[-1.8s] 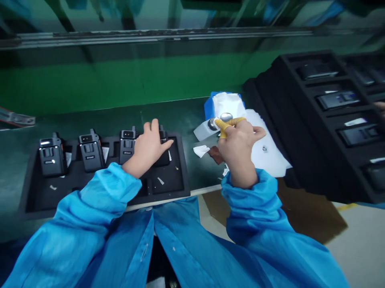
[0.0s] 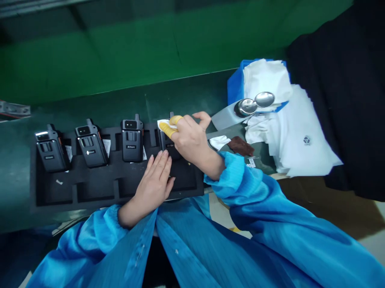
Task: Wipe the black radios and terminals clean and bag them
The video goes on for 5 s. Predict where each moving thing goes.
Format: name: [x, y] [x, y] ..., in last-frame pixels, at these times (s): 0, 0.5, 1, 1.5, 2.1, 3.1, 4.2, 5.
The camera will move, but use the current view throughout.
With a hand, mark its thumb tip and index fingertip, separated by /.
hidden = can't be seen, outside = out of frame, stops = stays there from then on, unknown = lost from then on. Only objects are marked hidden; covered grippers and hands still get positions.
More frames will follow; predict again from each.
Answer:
small folded white wipe: [162, 123] [170, 122] [179, 114] [175, 117] [172, 143] hidden [165, 121] [136, 119]
left hand: [171, 175]/[174, 154] [171, 175]/[175, 154] [171, 175]/[175, 155] [171, 176]/[175, 154] [172, 181]/[176, 162] [174, 179]/[175, 161] [136, 176]/[136, 161] [140, 175]/[138, 160]
right hand: [173, 127]/[172, 133] [181, 128]/[176, 134] [190, 121]/[181, 122] [185, 125]/[178, 132] [183, 149]/[177, 152] unknown

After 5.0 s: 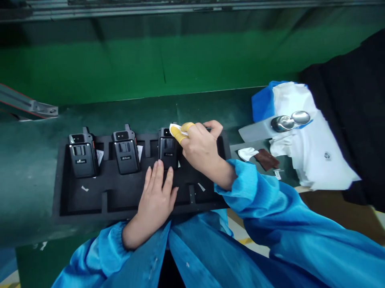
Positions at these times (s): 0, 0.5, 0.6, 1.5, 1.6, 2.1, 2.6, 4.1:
small folded white wipe: [174, 127] [169, 131] [175, 131] [176, 131] [181, 131] [164, 153] [164, 151] [121, 137]
left hand: [173, 185]/[172, 168] [172, 185]/[171, 167] [172, 184]/[171, 167] [172, 185]/[171, 164] [172, 185]/[170, 166] [175, 193]/[172, 172] [176, 192]/[171, 173] [139, 190]/[136, 172]
right hand: [182, 133]/[177, 139] [179, 136]/[173, 141] [186, 136]/[180, 140] [184, 140]/[180, 147] [190, 138]/[184, 143] [173, 161]/[172, 163] [172, 159]/[173, 164] [128, 140]/[134, 145]

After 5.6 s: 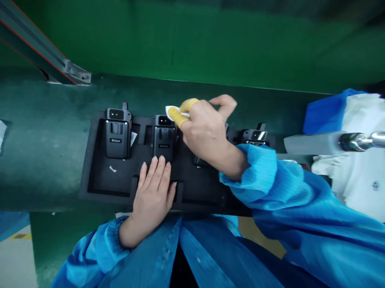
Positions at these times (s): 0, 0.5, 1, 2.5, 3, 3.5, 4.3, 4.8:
small folded white wipe: [170, 110] [182, 120] [167, 114] [169, 144] [174, 138] [172, 143] [163, 145] [205, 159]
left hand: [171, 182]/[172, 161] [171, 182]/[172, 161] [171, 182]/[171, 162] [171, 183]/[170, 165] [172, 183]/[170, 166] [171, 184]/[171, 165] [174, 205]/[178, 204] [165, 197]/[171, 198]
right hand: [180, 115]/[175, 122] [195, 123]/[187, 128] [175, 122]/[172, 128] [176, 150]/[175, 155] [184, 145]/[177, 146] [183, 150]/[182, 155] [174, 148]/[161, 147] [222, 167]/[207, 165]

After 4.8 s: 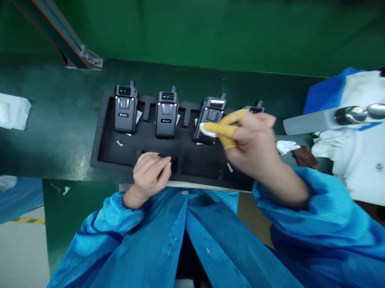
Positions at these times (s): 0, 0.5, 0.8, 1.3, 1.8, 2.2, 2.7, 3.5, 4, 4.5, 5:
small folded white wipe: [205, 130] outside [363, 112] [170, 120] [172, 121] [190, 106] [127, 84] [119, 90] [133, 94] [117, 87] [129, 107]
left hand: [167, 162]/[172, 161] [175, 153]/[178, 131] [175, 156]/[179, 141] [174, 154]/[175, 140] [174, 154]/[177, 140] [176, 156]/[178, 141] [137, 142]/[132, 125] [137, 141]/[132, 126] [138, 143]/[132, 125] [137, 142]/[132, 124] [136, 142]/[131, 129]
right hand: [220, 134]/[207, 136] outside [376, 131]/[359, 117] [180, 126]/[173, 130] [179, 128]/[178, 139] [199, 114]/[191, 117] [134, 83]/[139, 98] [127, 90]/[134, 102] [141, 92]/[143, 102] [123, 87]/[130, 98] [136, 104]/[140, 114]

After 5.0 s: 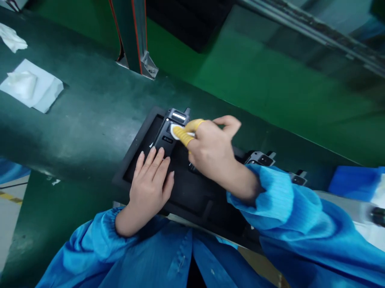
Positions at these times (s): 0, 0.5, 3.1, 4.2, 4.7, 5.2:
small folded white wipe: [174, 130] [166, 136] hidden hidden hidden [323, 243]
small crumpled white cloth: hidden hidden [303, 210] [310, 178] [315, 176] [277, 189]
right hand: [187, 133]/[182, 140] [176, 144]/[175, 153] [328, 229]/[307, 221] [338, 199]/[309, 197] [342, 196]/[310, 189] [307, 213]/[283, 211]

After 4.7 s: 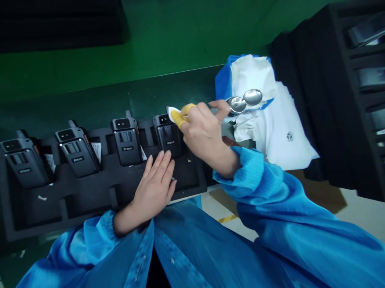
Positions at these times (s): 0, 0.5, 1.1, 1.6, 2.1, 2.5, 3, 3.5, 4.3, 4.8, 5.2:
small crumpled white cloth: [172, 112] [167, 141] [136, 121] [131, 121] [138, 119] [124, 148] [122, 134] [65, 136] [64, 124] [15, 148] [17, 143]
left hand: [173, 178]/[174, 162] [172, 179]/[175, 164] [141, 185]/[145, 168] [136, 182]/[137, 164] [136, 181]/[137, 165] [135, 183]/[137, 167] [124, 189]/[125, 173] [95, 190]/[91, 171] [92, 191]/[87, 174] [56, 198]/[39, 182] [58, 198]/[37, 183]
right hand: [182, 118]/[176, 125] [178, 147]/[176, 155] [146, 126]/[143, 130] [136, 124]/[139, 129] [143, 121]/[145, 126] [134, 153]/[140, 158] [132, 140]/[131, 140] [69, 136]/[85, 142] [71, 125]/[75, 127] [13, 147]/[45, 151] [16, 141]/[38, 142]

